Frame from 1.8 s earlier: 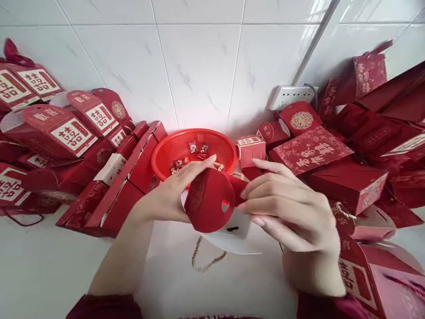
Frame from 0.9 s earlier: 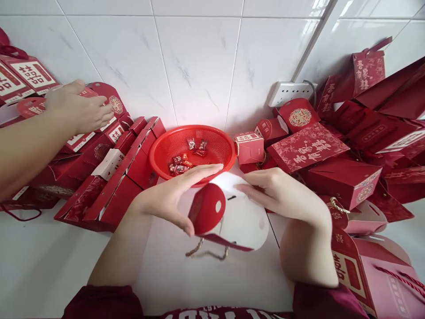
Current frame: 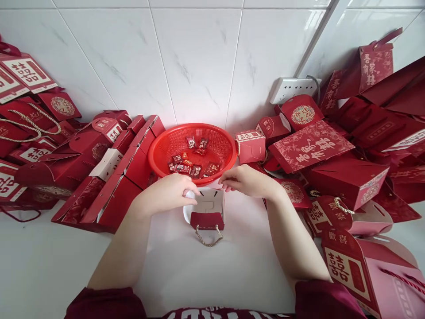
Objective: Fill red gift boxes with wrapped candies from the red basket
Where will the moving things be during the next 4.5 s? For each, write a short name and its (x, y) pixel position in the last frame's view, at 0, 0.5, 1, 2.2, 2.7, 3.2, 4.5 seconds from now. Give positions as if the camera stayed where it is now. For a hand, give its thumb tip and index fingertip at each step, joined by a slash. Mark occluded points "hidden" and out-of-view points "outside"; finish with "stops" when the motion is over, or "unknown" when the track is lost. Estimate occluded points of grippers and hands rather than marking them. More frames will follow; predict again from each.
red and white wrapped candy: hidden hidden hidden hidden hidden (193, 142) (222, 150)
left hand: (195, 201)/(201, 201) (194, 212)/(207, 197) (193, 214)/(201, 204) (181, 164)/(185, 160) (182, 138)/(176, 133) (200, 143)/(198, 140) (224, 153)/(225, 137)
right hand: (228, 183)/(225, 191) (199, 168)/(191, 168) (186, 166)/(187, 162) (217, 187)/(206, 181) (231, 175)/(225, 172) (247, 166)/(241, 163) (236, 156)/(237, 162)

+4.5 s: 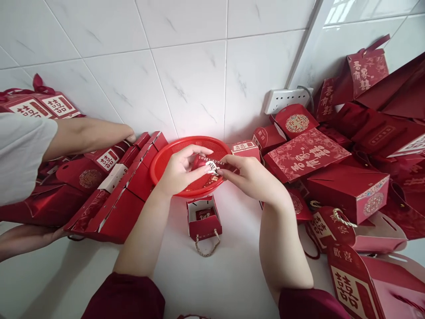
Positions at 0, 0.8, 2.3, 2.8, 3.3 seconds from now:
small dark red gift box with rope handle: (203, 219) (203, 219) (197, 242) (196, 233) hidden
red and white wrapped candy: (207, 165) (203, 190) hidden hidden (196, 177)
left hand: (209, 167)/(210, 153) (196, 205)/(191, 202) (193, 205)/(192, 212) (188, 207)/(187, 211) unknown
right hand: (220, 170)/(222, 176) (215, 181)/(213, 186) unknown

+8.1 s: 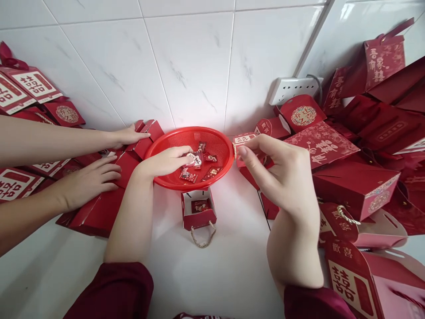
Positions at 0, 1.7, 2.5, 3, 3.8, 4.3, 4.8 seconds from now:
orange-red wrapped candy: hidden hidden (197, 170) (204, 168) (215, 146) hidden hidden
right hand: (241, 152)/(242, 162) (234, 154)/(236, 162) (205, 163)/(205, 164) (210, 172)/(206, 163) (224, 148)/(215, 142) (221, 146)/(215, 140) (210, 183)/(208, 171)

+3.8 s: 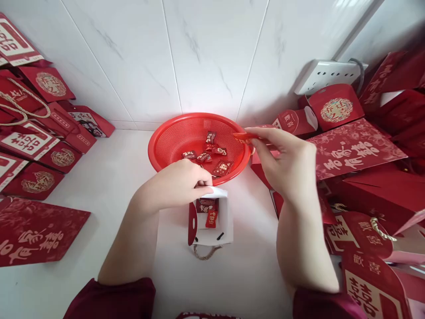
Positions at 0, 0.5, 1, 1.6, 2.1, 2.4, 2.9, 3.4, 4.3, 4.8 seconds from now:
small dark red gift box with rope handle: (209, 218) (202, 211) (202, 211) (202, 211) (202, 211) (202, 211) (202, 211) (202, 211) (204, 215) (202, 221)
red and white wrapped candy: hidden hidden hidden hidden (214, 164) (213, 161) (199, 203) (204, 226) stops
left hand: (216, 188)/(204, 199) (176, 150)/(176, 146) (171, 153)/(160, 142) (172, 154)/(162, 146) (172, 154)/(163, 146) (174, 154)/(167, 143) (196, 170)/(197, 170) (206, 194)/(211, 189) (204, 240)/(199, 242) (185, 236)/(202, 227)
right hand: (257, 142)/(244, 133) (248, 137)/(240, 129) (219, 177)/(216, 164) (212, 149)/(210, 143) (216, 174)/(213, 168) (213, 163)/(211, 153) (211, 193)/(200, 198) (220, 217)/(212, 205) (231, 211)/(211, 191) (224, 208)/(204, 205)

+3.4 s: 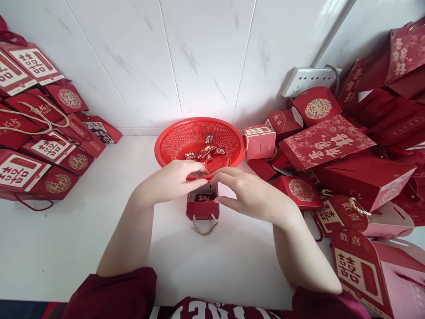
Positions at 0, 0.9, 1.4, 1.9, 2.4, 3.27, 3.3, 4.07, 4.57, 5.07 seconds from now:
small dark red gift box with rope handle: (203, 203) (206, 205) (205, 208) (200, 206) (202, 204) (205, 211) (201, 211) (132, 149) (133, 137) (130, 131)
left hand: (206, 181)/(210, 178) (206, 222)/(202, 223) (190, 217)/(205, 212) (189, 233)/(197, 217) (190, 200)/(186, 190) (210, 224)/(206, 198) (205, 223)/(202, 199) (135, 149)/(124, 140) (136, 138)/(125, 130) (135, 133)/(121, 123)
right hand: (218, 198)/(211, 190) (228, 196)/(211, 181) (222, 193)/(205, 191) (215, 199)/(206, 195) (214, 199)/(214, 207) (210, 201)/(211, 204) (210, 203)/(211, 205) (180, 228)/(178, 229) (181, 221)/(178, 223) (179, 221)/(177, 221)

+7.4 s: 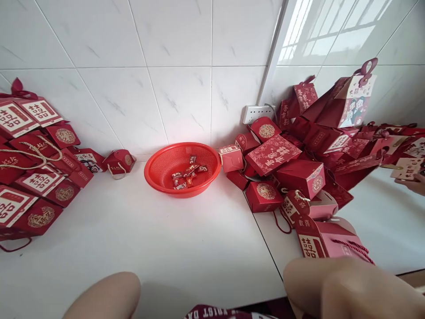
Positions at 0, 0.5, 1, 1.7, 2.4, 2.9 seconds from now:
small pink gift box with rope handle: (231, 159) (231, 159) (229, 156) (219, 147) (199, 207) (191, 219)

